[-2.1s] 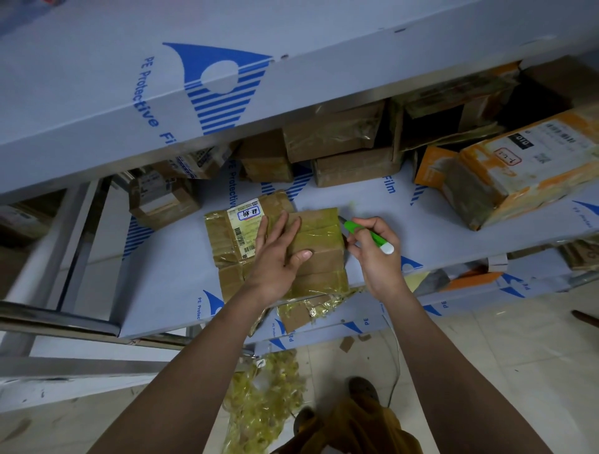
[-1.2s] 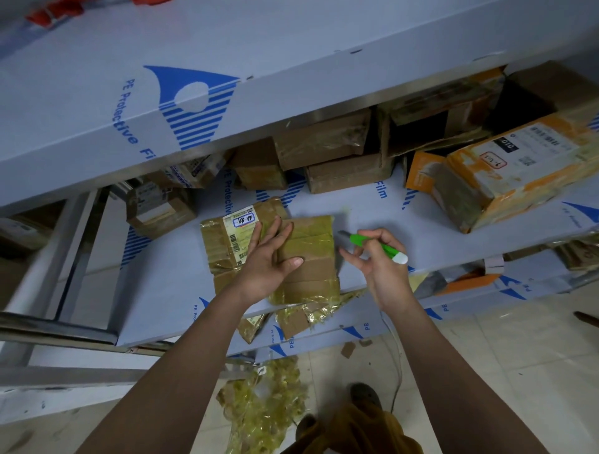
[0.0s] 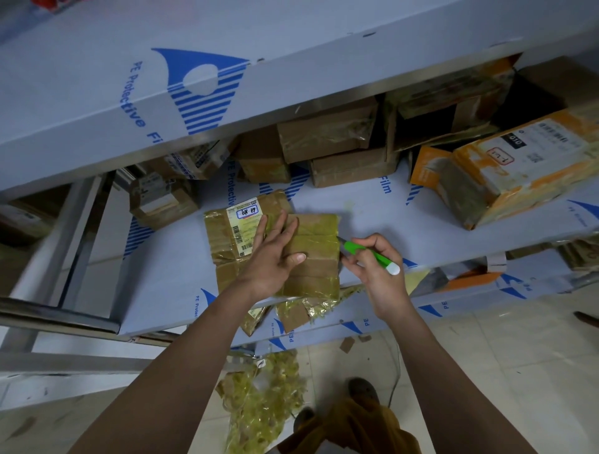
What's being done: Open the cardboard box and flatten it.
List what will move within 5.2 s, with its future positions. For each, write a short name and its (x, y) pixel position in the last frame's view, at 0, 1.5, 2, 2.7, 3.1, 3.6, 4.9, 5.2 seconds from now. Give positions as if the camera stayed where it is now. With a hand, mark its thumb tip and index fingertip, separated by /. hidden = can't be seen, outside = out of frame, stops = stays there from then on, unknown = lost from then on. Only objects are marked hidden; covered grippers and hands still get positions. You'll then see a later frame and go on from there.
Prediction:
small cardboard box with yellow tape: (307, 256) (307, 254) (304, 238) (271, 263) (274, 261) (284, 259) stops
green utility knife: (371, 256) (385, 275) (363, 245) (326, 242) (332, 244) (338, 254) (354, 258) (335, 254)
left hand: (303, 252)/(295, 215) (308, 251)/(307, 229) (301, 234)/(287, 223) (269, 274)/(248, 221) (280, 264)/(248, 238) (280, 243)/(281, 226) (275, 240)/(279, 229) (280, 243)/(281, 231)
right hand: (354, 250)/(351, 249) (367, 267)/(364, 269) (351, 238)/(352, 230) (319, 239)/(315, 230) (323, 240)/(320, 231) (328, 248)/(323, 242) (340, 251)/(336, 250) (323, 250)/(320, 249)

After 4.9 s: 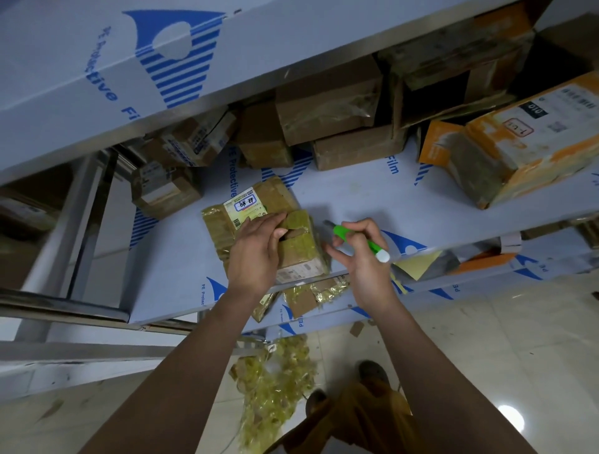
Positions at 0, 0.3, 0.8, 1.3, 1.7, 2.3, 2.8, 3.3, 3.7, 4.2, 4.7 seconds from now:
small cardboard box with yellow tape: (292, 246) (292, 247) (293, 248) (289, 247) (282, 242) (230, 215) (240, 241) (241, 254) (238, 258) (238, 261) (246, 264)
green utility knife: (359, 242) (340, 238) (351, 251) (351, 267) (372, 246) (318, 238) stops
left hand: (277, 226)/(282, 214) (282, 228)/(283, 216) (294, 243)/(301, 228) (308, 267)/(306, 229) (287, 266)/(269, 199) (242, 239)/(186, 193) (223, 250)/(218, 220) (221, 255)/(221, 232) (220, 257)/(220, 237) (219, 256)/(219, 238) (217, 253)/(220, 233)
right hand: (345, 235)/(340, 235) (328, 234)/(324, 233) (336, 245)/(334, 246) (331, 262)/(332, 267) (362, 243)/(362, 235) (343, 252)/(343, 215) (259, 239)/(262, 223) (258, 243)/(270, 234) (252, 243)/(266, 237) (250, 255)/(261, 237) (277, 290)/(267, 233)

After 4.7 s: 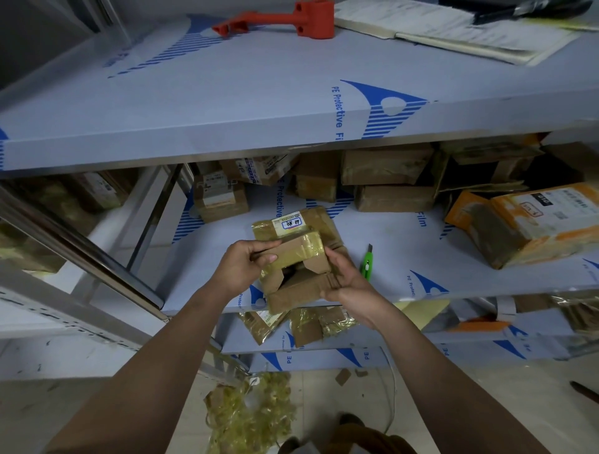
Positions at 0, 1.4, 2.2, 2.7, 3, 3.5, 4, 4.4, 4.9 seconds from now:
small cardboard box with yellow tape: (298, 272) (300, 264) (300, 265) (295, 265) (297, 268) (287, 279) (278, 298) (280, 278) (282, 269)
left hand: (275, 258)/(281, 241) (276, 234)/(277, 220) (293, 256)/(279, 221) (289, 269)/(277, 228) (264, 286)/(263, 225) (240, 279)/(250, 277) (251, 298)/(244, 282) (251, 281)/(250, 265) (252, 272)/(250, 255)
right hand: (322, 300)/(320, 250) (318, 304)/(320, 231) (316, 280)/(319, 230) (306, 267)/(317, 236) (334, 269)/(333, 237) (337, 286)/(319, 271) (331, 287)/(321, 266) (316, 280)/(332, 242) (322, 270)/(342, 222)

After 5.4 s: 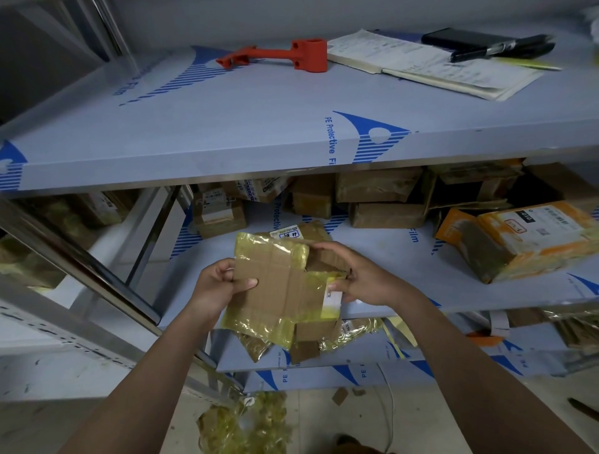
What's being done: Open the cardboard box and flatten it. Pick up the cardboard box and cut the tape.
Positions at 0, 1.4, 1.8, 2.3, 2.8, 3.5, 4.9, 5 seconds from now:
small cardboard box with yellow tape: (285, 290) (290, 290) (310, 259) (298, 259) (253, 261) (224, 259) stops
flat cardboard with yellow and white label: (298, 233) (298, 233) (298, 233) (295, 299) (256, 305) (217, 309) stops
cardboard box with white and blue printed tape: (257, 188) (257, 188) (257, 188) (257, 188) (257, 188) (257, 188) (274, 246) (269, 251)
left hand: (255, 283)/(253, 267) (261, 276)/(259, 265) (263, 261)/(247, 254) (280, 279)/(258, 272) (227, 279)/(204, 274) (239, 222)/(236, 205) (263, 247)/(259, 249) (256, 255)/(255, 253)
right hand: (325, 286)/(309, 247) (326, 291)/(338, 247) (342, 267)/(341, 256) (321, 281)/(314, 272) (295, 298)/(283, 278) (269, 219)/(278, 206) (294, 273)/(305, 250) (296, 274)/(304, 255)

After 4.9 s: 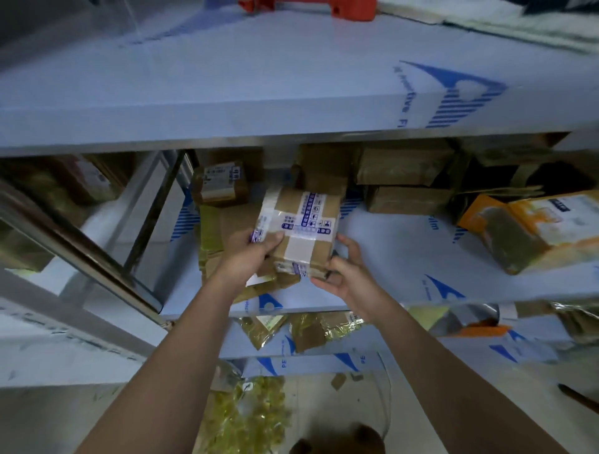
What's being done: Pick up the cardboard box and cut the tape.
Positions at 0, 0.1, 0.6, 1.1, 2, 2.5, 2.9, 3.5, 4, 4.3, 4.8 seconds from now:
green utility knife: hidden hidden (366, 261) (415, 230) (450, 224) (434, 216) (422, 219) (415, 220) (418, 224) (417, 232) (450, 256)
cardboard box with white and blue printed tape: (298, 229) (290, 235) (311, 242) (397, 253) (416, 259) (426, 257) stops
left hand: (281, 231)/(276, 232) (272, 239)/(271, 237) (287, 254)/(284, 252) (359, 287)/(361, 283) (379, 239)/(366, 226) (393, 242)/(377, 238) stops
right hand: (318, 260)/(327, 235) (318, 262)/(325, 241) (366, 262)/(373, 275) (423, 229)/(414, 246) (445, 220)/(450, 219) (426, 214)/(415, 209) (415, 215)/(406, 216) (412, 217)/(401, 221) (413, 222)/(405, 228) (408, 236)/(407, 231) (438, 264)/(441, 262)

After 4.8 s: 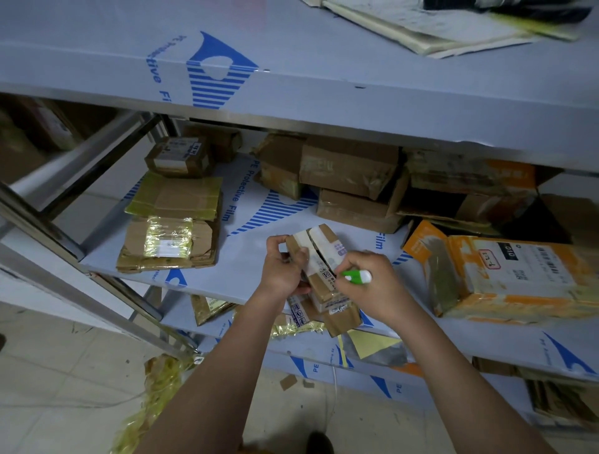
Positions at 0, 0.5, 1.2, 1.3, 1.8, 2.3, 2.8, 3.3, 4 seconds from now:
green utility knife: (355, 276) (386, 293) (368, 269) (367, 267) (358, 263) (365, 273) (371, 290) (380, 276) (353, 264)
cardboard box with white and blue printed tape: (319, 267) (324, 267) (304, 277) (305, 277) (306, 276) (305, 282) (305, 282) (298, 286) (294, 268)
left hand: (304, 244)/(292, 240) (299, 248)/(285, 250) (298, 269)/(291, 243) (302, 274)/(289, 243) (306, 280)/(290, 242) (302, 283)/(295, 242) (304, 282)/(298, 242) (317, 285)/(289, 244) (293, 237)/(269, 228)
right hand: (336, 280)/(335, 278) (360, 286)/(362, 287) (349, 260)/(348, 260) (347, 256)/(347, 255) (341, 253)/(339, 251) (345, 266)/(346, 268) (349, 285)/(347, 285) (364, 264)/(365, 263) (340, 252)/(342, 249)

